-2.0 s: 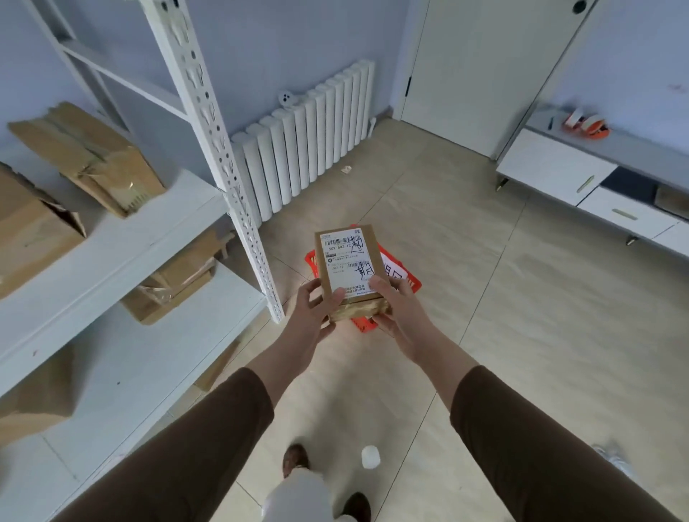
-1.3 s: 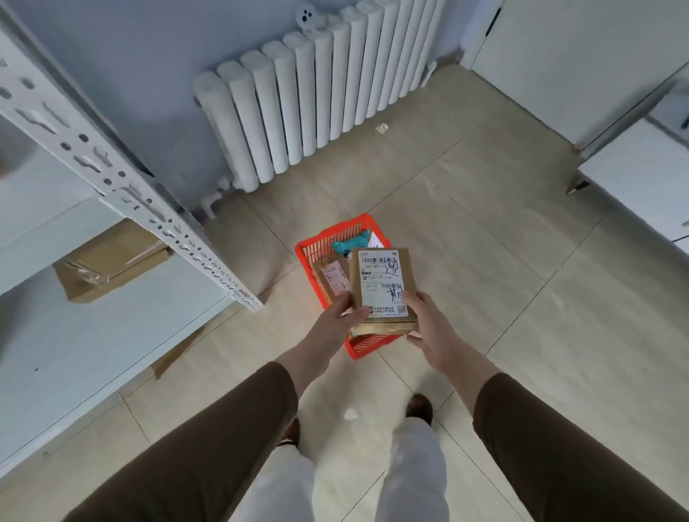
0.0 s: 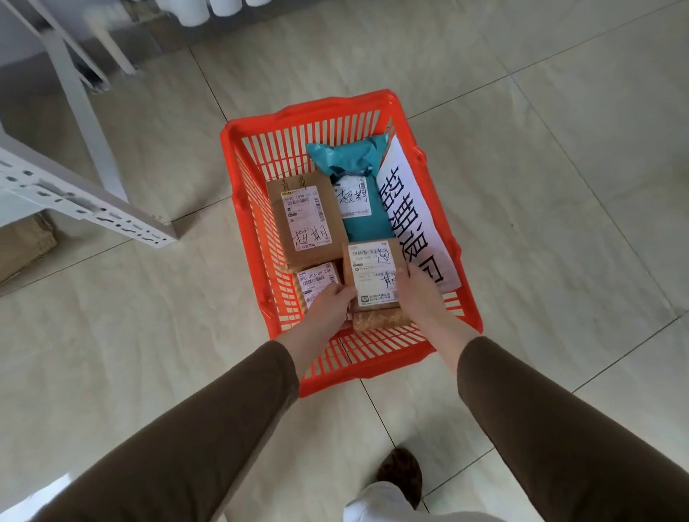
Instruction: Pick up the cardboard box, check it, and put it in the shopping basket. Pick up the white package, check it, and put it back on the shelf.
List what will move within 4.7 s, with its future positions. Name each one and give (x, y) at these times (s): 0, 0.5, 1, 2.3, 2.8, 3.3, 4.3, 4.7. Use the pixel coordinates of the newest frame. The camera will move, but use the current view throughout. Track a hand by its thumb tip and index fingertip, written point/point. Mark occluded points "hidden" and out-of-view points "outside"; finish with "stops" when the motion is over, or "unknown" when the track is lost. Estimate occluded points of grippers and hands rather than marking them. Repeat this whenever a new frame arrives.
left hand: (352, 290)/(355, 293) (358, 303)/(351, 294) (345, 302)/(336, 288) unknown
right hand: (401, 269)/(391, 269) (396, 285)/(390, 271) (393, 287)/(383, 271) unknown

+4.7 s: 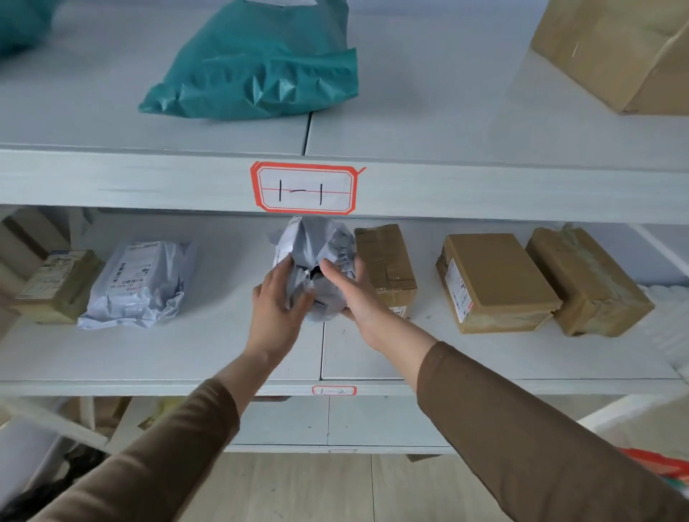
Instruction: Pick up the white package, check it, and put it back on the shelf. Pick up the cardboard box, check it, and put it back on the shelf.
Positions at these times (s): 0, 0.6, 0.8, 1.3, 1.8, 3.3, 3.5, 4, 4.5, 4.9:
white plastic mailer package: (315, 266) (443, 381) (447, 398) (372, 336) (372, 382) (314, 274) stops
cardboard box with label and price sticker: (386, 267) (386, 267) (386, 267) (386, 267) (386, 267) (386, 267) (386, 267) (383, 274) (473, 309) (500, 347)
left hand: (309, 289)/(297, 257) (452, 408)/(386, 333) (450, 432)/(436, 380) (370, 375)/(349, 360) (300, 391)/(304, 362) (302, 274)/(283, 276) (299, 264)/(266, 250) (376, 277)/(379, 270) (465, 346)/(449, 300) (474, 378)/(452, 341)
right hand: (315, 258)/(341, 248) (518, 427)/(479, 393) (546, 464)/(487, 402) (451, 379)/(432, 347) (416, 370)/(404, 344) (334, 290)/(343, 288) (342, 288)/(348, 264) (397, 288)/(400, 283) (518, 351)/(493, 335) (556, 389)/(528, 373)

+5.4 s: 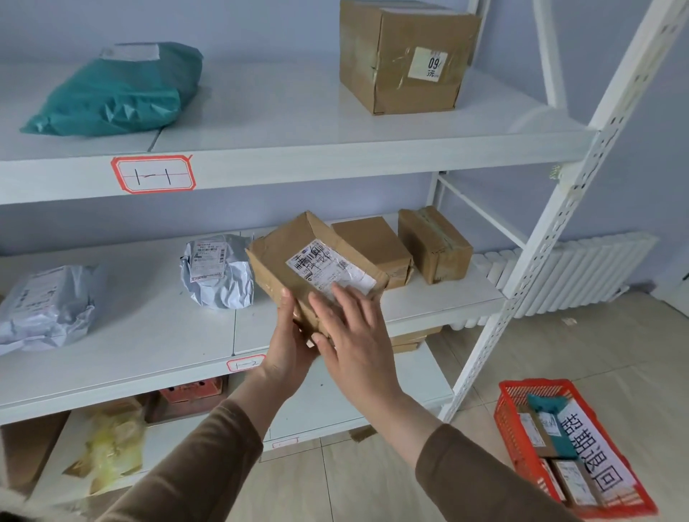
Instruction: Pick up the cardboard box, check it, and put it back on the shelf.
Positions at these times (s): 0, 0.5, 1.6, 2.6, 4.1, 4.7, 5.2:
cardboard box with label and price sticker: (315, 271) (308, 270) (301, 282) (294, 262) stops
cardboard box with red-marked label: (379, 245) (379, 245) (379, 245) (379, 245) (414, 283) (445, 253) (425, 286)
left hand: (291, 286)/(323, 293) (269, 279)/(304, 276) (287, 294)/(289, 300) (327, 243)/(313, 223) (375, 292)/(395, 296) (455, 246)/(431, 232) (405, 289)/(387, 252)
right hand: (319, 329)/(318, 292) (316, 308)/(348, 261) (315, 285)/(321, 297) (376, 234)/(380, 222) (491, 288)/(491, 248) (501, 270)/(464, 278) (484, 268)/(462, 278)

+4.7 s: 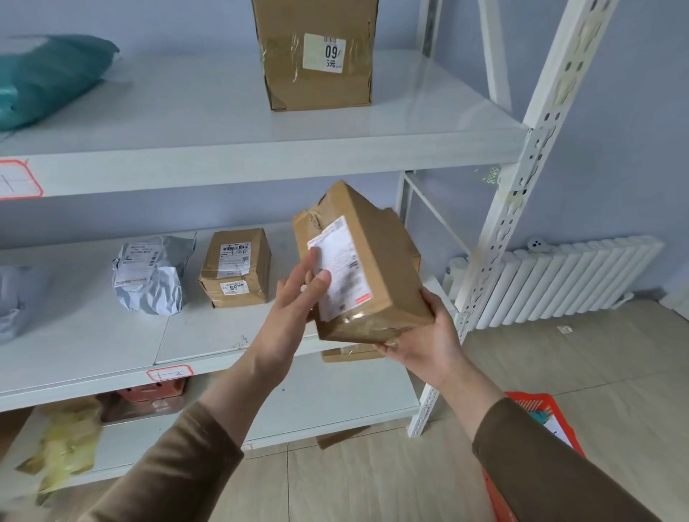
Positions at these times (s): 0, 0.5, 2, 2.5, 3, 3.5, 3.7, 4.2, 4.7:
cardboard box with red-marked label: (361, 266) (344, 300) (312, 253) stops
taped cardboard box with scribbled label: (403, 231) (403, 231) (403, 231) (403, 231) (385, 245) (396, 255) (399, 253) (399, 276) (363, 286)
left hand: (321, 266)/(320, 245) (302, 307)/(284, 265) (301, 265)/(303, 254) (301, 249)/(279, 243) (376, 238)/(359, 234) (388, 260)/(378, 250) (415, 271)/(401, 249) (378, 297)/(382, 272) (323, 307)/(351, 308)
right hand: (415, 288)/(383, 293) (396, 285)/(378, 294) (325, 260)/(333, 240) (329, 240)/(337, 229) (410, 243)/(425, 229) (414, 254)/(420, 263) (436, 274)/(427, 273) (442, 301)/(431, 293) (376, 312)/(424, 262)

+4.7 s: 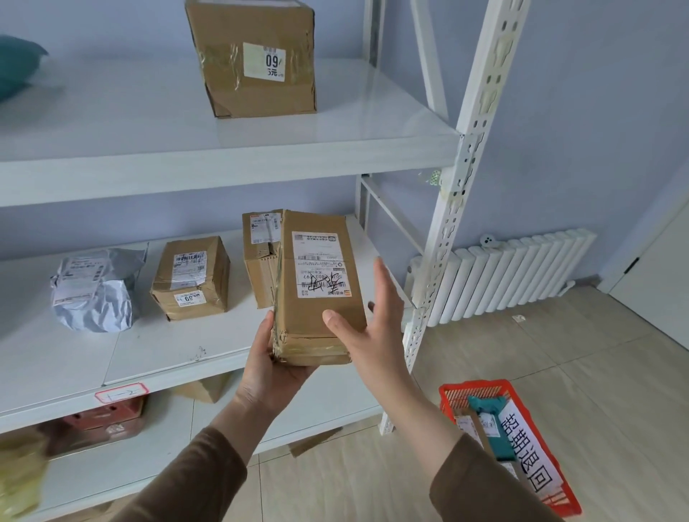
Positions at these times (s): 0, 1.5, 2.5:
taped cardboard box with scribbled label: (318, 287) (335, 302) (346, 245)
left hand: (277, 310)/(307, 310) (328, 290)/(323, 299) (346, 257)/(340, 255)
right hand: (326, 311)/(371, 261) (351, 318)/(366, 312) (367, 248)/(360, 253)

